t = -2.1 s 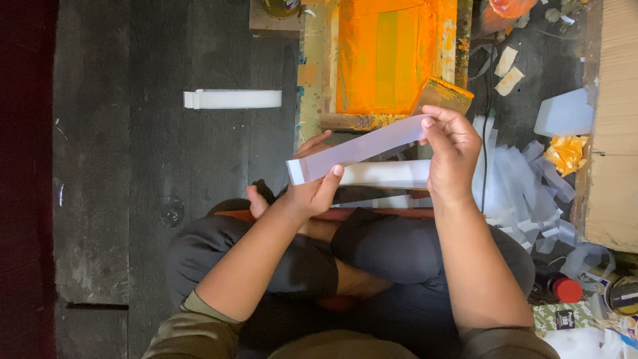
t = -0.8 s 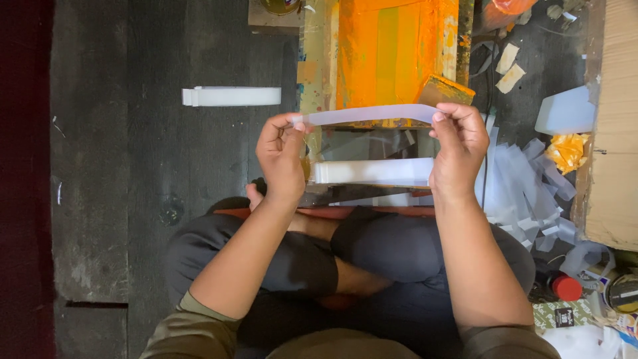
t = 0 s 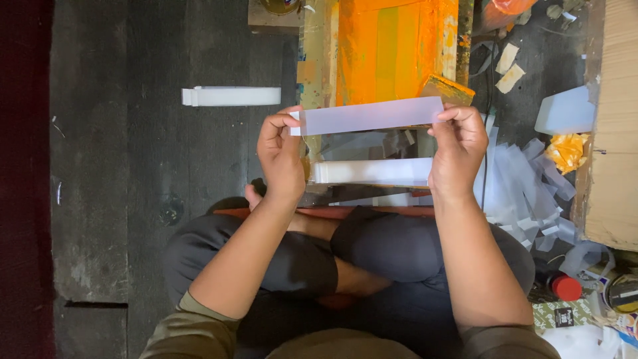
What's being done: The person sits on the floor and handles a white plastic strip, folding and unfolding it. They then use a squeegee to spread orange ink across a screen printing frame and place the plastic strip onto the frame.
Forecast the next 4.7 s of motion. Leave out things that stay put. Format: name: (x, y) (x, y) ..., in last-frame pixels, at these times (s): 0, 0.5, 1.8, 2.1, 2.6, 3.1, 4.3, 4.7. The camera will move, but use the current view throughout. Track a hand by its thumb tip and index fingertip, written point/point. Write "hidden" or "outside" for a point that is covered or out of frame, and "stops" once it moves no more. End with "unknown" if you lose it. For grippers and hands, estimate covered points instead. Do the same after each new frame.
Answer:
translucent white plastic strip: (368, 117) (373, 116) (393, 125) (398, 129) (409, 132) (420, 140) (450, 149) (431, 150)
left hand: (295, 123)/(294, 130) (300, 133)/(305, 121) (326, 129)/(322, 112) (328, 131)/(326, 114) (338, 138)/(336, 117) (350, 147)/(351, 125) (366, 172)/(371, 146) (367, 171)/(372, 149)
right hand: (437, 118)/(441, 122) (450, 121)/(450, 117) (430, 123)/(426, 101) (431, 125)/(425, 105) (418, 129)/(413, 111) (395, 141)/(392, 121) (373, 162)/(365, 140) (372, 161)/(363, 143)

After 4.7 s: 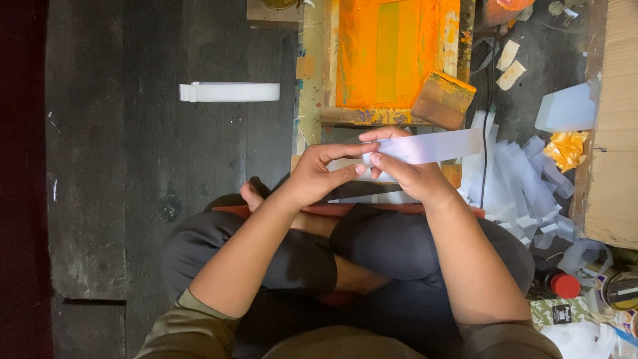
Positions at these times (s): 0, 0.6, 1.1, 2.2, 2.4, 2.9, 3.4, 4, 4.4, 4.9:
translucent white plastic strip: (433, 148) (424, 145) (400, 150) (326, 138) (321, 138) (317, 133) (340, 103) (313, 134) (301, 162) (314, 174)
left hand: (368, 169)/(373, 146) (352, 146)/(354, 144) (322, 121)/(326, 146) (237, 99)/(253, 130) (232, 97)/(248, 130) (233, 96)/(244, 126) (253, 100)/(266, 76) (338, 141)/(346, 116) (357, 167)/(363, 138) (356, 166)/(373, 140)
right hand: (372, 158)/(364, 140) (378, 153)/(368, 135) (378, 152)/(368, 133) (382, 148)/(372, 127) (381, 147)/(371, 127) (386, 142)/(373, 124) (414, 124)/(406, 109) (388, 135)/(382, 130) (373, 147)/(374, 158) (361, 167)/(362, 172)

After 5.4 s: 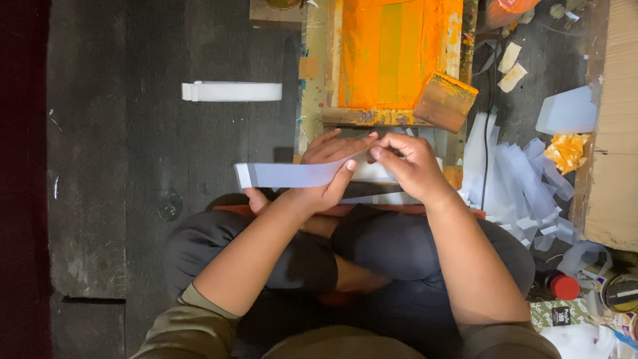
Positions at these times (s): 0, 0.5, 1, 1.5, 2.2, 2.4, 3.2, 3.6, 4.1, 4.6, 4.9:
translucent white plastic strip: (309, 175) (341, 166) (373, 144) (401, 130) (391, 120) (388, 117) (375, 122) (376, 119) (377, 116) (379, 117) (383, 109)
left hand: (352, 162)/(375, 141) (350, 163)/(374, 140) (348, 161)/(371, 141) (349, 160)/(368, 145) (320, 134)/(333, 124) (315, 131)/(327, 125) (302, 126)/(315, 132) (300, 122)/(311, 134) (303, 121)/(312, 133) (307, 133)/(317, 121) (312, 142)/(318, 106)
right hand: (372, 150)/(374, 161) (396, 129)/(395, 136) (432, 113)/(427, 115) (467, 105)/(462, 105) (460, 104)/(458, 100) (458, 104)/(456, 100) (445, 109)/(450, 101) (443, 115)/(449, 111) (442, 117)/(449, 110) (449, 123)/(455, 111) (452, 125)/(459, 108)

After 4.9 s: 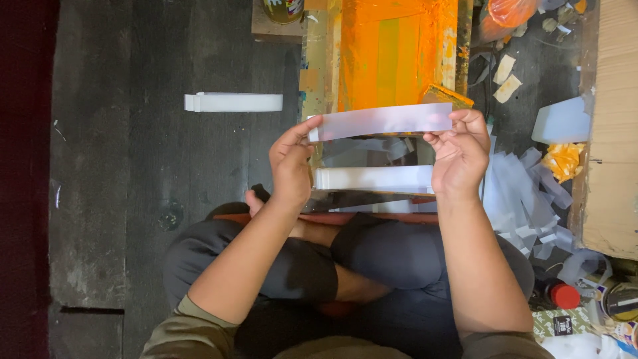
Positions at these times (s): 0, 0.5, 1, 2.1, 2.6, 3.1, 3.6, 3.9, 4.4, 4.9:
translucent white plastic strip: (381, 120) (388, 119) (405, 132) (412, 150) (371, 141) (341, 132) (337, 125) (324, 137) (303, 178) (318, 170)
left hand: (312, 151)/(318, 117) (301, 143)/(319, 111) (310, 145)/(335, 118) (350, 145)/(346, 136) (316, 126)/(307, 119) (284, 114)/(274, 113) (273, 112)/(282, 93) (336, 142)/(344, 117) (360, 169)/(372, 144) (345, 159)/(365, 146)
right hand: (448, 135)/(455, 118) (450, 124)/(459, 105) (433, 133)/(424, 107) (386, 149)/(381, 132) (390, 143)/(388, 126) (396, 139)/(391, 124) (403, 134)/(396, 121) (392, 143)/(387, 129) (369, 165)/(366, 157) (379, 149)/(377, 145)

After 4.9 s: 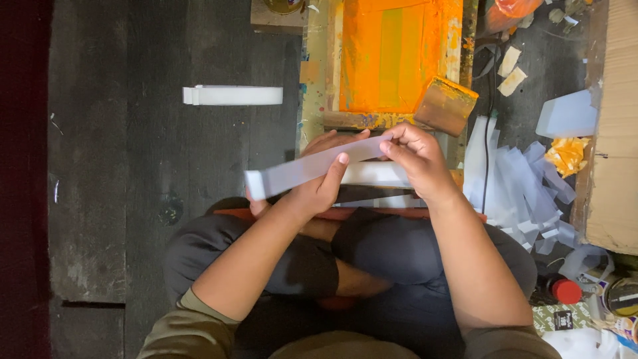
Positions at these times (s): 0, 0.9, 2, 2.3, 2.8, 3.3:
translucent white plastic strip: (319, 165) (376, 137) (243, 104) (212, 76) (213, 79) (225, 89)
left hand: (347, 154)/(368, 140) (343, 153)/(354, 147) (162, 97)/(156, 82) (152, 74)/(140, 70) (185, 86)/(177, 71) (209, 95)/(197, 82)
right hand: (381, 143)/(379, 139) (431, 115)/(430, 115) (318, 127)/(332, 107) (273, 93)/(266, 84) (252, 84)/(252, 78) (258, 103)/(261, 88)

